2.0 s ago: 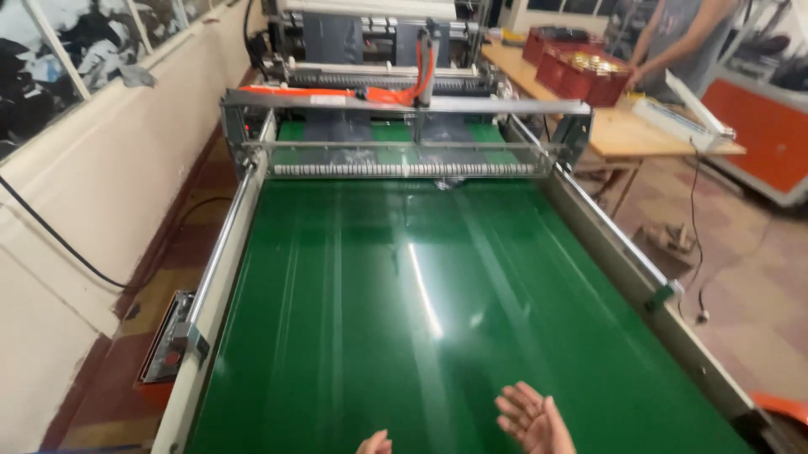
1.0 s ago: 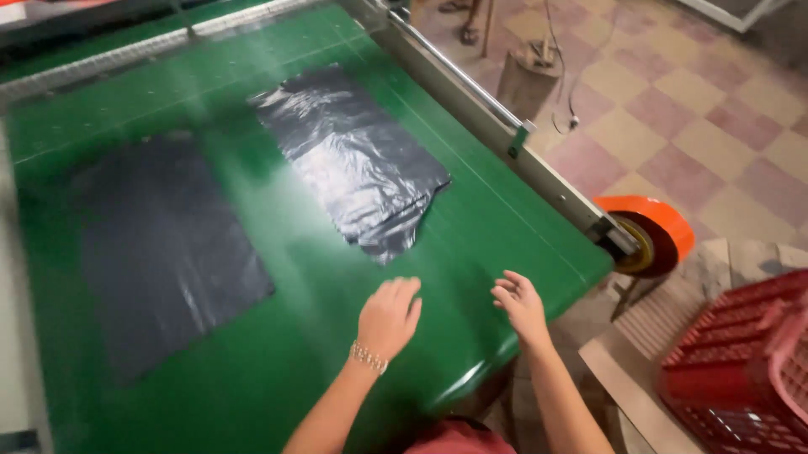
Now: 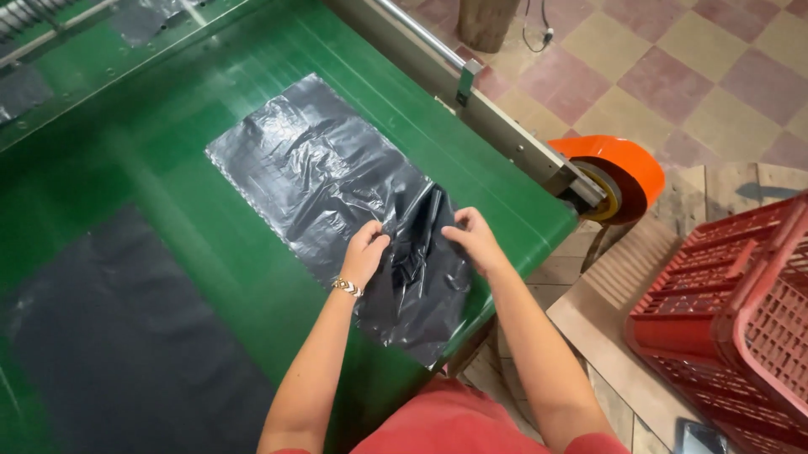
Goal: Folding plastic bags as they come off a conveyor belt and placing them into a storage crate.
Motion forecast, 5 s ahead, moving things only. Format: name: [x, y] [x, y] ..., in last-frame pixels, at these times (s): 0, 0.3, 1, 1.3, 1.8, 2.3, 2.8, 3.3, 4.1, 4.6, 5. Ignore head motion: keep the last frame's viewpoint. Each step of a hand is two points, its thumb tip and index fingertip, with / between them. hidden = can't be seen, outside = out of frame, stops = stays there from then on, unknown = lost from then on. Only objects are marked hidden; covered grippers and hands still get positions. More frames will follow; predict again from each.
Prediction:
black plastic bag: [347, 214] [349, 213] [348, 216] [353, 218] [354, 220] [352, 226] [355, 240] [337, 221] [322, 245] [308, 231] [302, 222]
left hand: [386, 241]/[386, 239] [382, 236]/[380, 233] [393, 243]/[390, 243] [386, 243]/[384, 242] [388, 236]/[387, 234] [418, 258]/[405, 231] [400, 329]/[383, 283] [351, 312]/[355, 299] [256, 263]/[263, 264] [242, 248]/[236, 258] [300, 232]/[291, 226]
right hand: [442, 234]/[453, 224] [474, 250]/[475, 237] [462, 232]/[481, 212] [436, 221]/[448, 215] [460, 221]/[461, 214] [483, 228]/[497, 226] [458, 233]/[469, 229] [442, 198]/[446, 175] [359, 178]/[353, 176] [334, 180]/[348, 153] [319, 172]/[332, 161]

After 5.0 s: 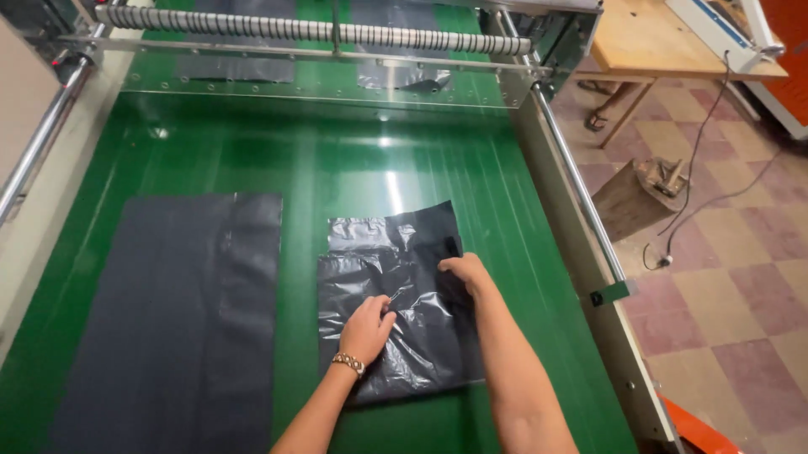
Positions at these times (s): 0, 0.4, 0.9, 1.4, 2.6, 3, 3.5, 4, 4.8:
black plastic bag: [399, 306] [403, 330] [403, 358] [405, 347] [403, 372] [448, 380] [437, 379] stops
black plastic bag: [177, 330] [177, 330] [177, 330] [177, 330] [177, 330] [177, 330] [177, 330] [161, 355] [174, 342]
left hand: [394, 316]/[389, 304] [319, 283]/[361, 297] [329, 367]/[316, 326] [324, 331]/[336, 324] [363, 431]/[357, 395] [408, 392]/[408, 397] outside/[269, 437] outside outside
right hand: [439, 272]/[452, 267] [471, 305]/[467, 298] [485, 338]/[461, 327] [484, 318]/[476, 312] [429, 366]/[437, 331] [441, 440]/[433, 418] outside/[351, 453] outside/[202, 444] outside/[263, 427]

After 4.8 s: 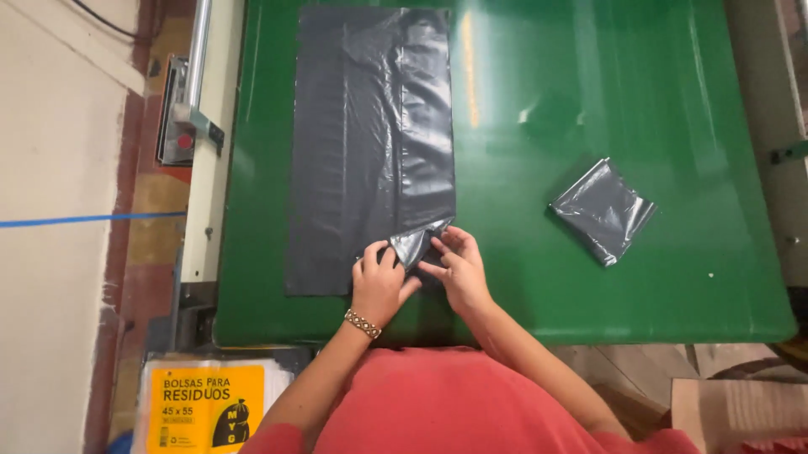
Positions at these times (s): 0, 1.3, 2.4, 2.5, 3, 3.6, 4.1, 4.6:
black plastic bag: [372, 151] [391, 170] [408, 154] [409, 155] [402, 181] [417, 188] [443, 196] [551, 219]
left hand: [417, 285]/[402, 268] [300, 294]/[318, 272] [359, 98]/[367, 115] [326, 94]/[368, 122] [351, 217]/[350, 194] [370, 231]/[367, 235] [415, 142]/[416, 170] [541, 187]/[531, 177]
right hand: [445, 263]/[453, 231] [472, 275]/[450, 261] [452, 106]/[457, 92] [452, 116]/[454, 95] [455, 212]/[449, 200] [401, 240]/[392, 213] [460, 213]/[451, 210] [586, 227]/[627, 215]

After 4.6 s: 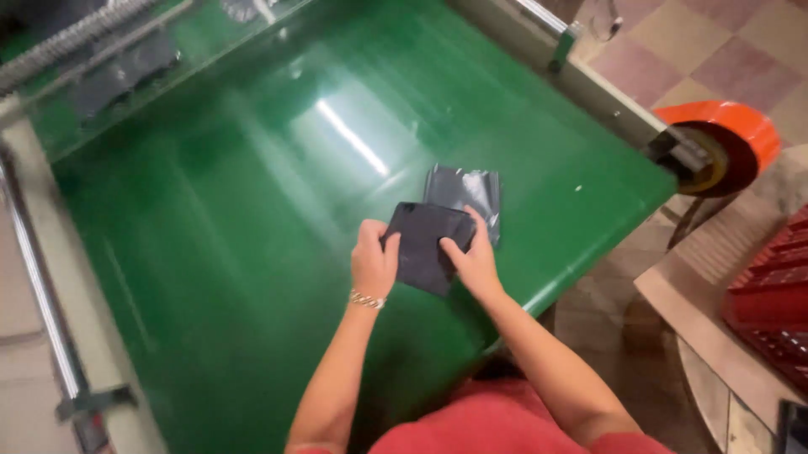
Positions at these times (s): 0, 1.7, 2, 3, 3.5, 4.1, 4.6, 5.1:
black plastic bag: [124, 73] [124, 73] [124, 73] [251, 340] [275, 349] [268, 286] [262, 287] [254, 312]
left hand: [396, 232]/[384, 230] [477, 303]/[458, 280] [446, 335]/[426, 316] [367, 382]/[346, 370] outside [200, 277]/[196, 274] [201, 272]/[179, 277] [172, 340]/[209, 310]
right hand: [445, 240]/[469, 205] outside unknown

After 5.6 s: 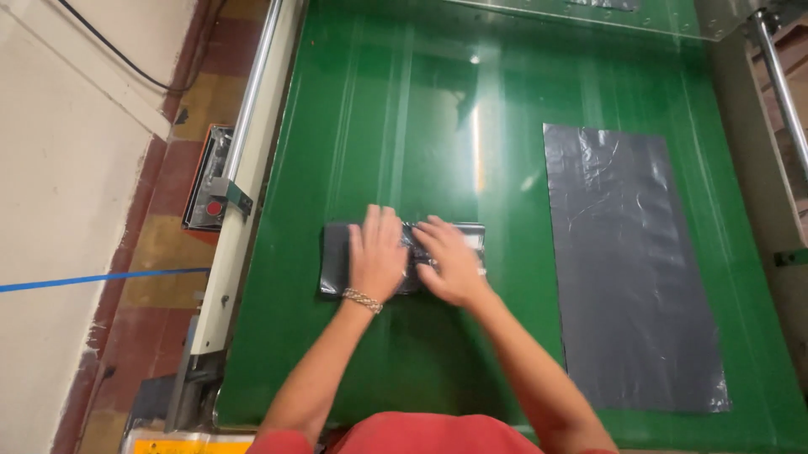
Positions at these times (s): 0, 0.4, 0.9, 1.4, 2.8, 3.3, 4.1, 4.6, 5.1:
black plastic bag: [404, 259] [396, 260] [426, 289] [439, 299] [433, 294] stops
black plastic bag: [627, 262] [627, 262] [627, 262] [603, 261] [605, 256] [612, 291] [565, 290] [581, 302] [580, 314]
left hand: [398, 247]/[392, 221] [366, 304]/[355, 255] [394, 279]/[401, 290] [434, 296]/[422, 268] [679, 393]/[669, 330] [610, 398]/[613, 387] [561, 224]/[550, 219] [545, 241]/[568, 258] [573, 321]/[555, 289]
right hand: [419, 267]/[417, 239] [446, 254]/[461, 219] [438, 324]/[433, 322] [667, 364]/[682, 355] [718, 347]/[738, 327] [762, 376]/[744, 376] [637, 242]/[642, 208] [685, 276]/[689, 272] [687, 354]/[686, 352]

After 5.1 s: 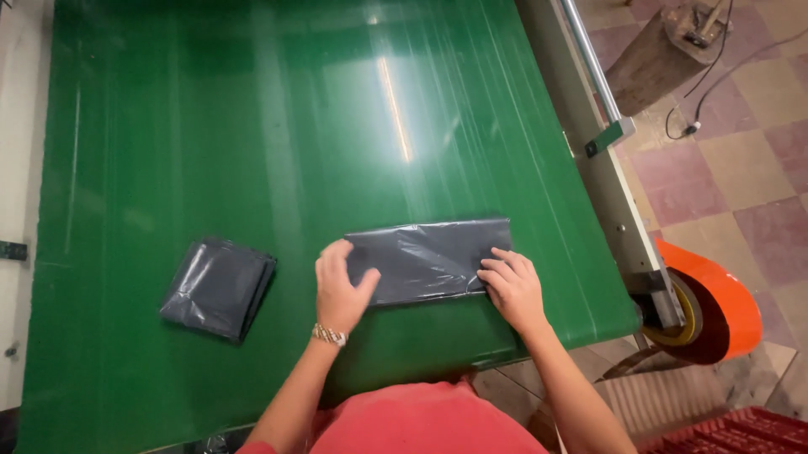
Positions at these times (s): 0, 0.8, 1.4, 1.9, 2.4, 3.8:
black plastic bag: [218, 289] [218, 289] [218, 289] [233, 306] [251, 326] hidden
black plastic bag: [427, 261] [466, 267] [394, 287] [225, 276] [251, 317] outside
left hand: [374, 275]/[350, 248] [445, 231]/[421, 246] [349, 302]/[332, 289] [206, 265]/[179, 263] [240, 321]/[228, 304] [465, 441]/[470, 429]
right hand: [485, 277]/[480, 275] [487, 290]/[479, 283] [394, 295]/[407, 272] [241, 291]/[254, 278] [250, 336]/[251, 269] outside

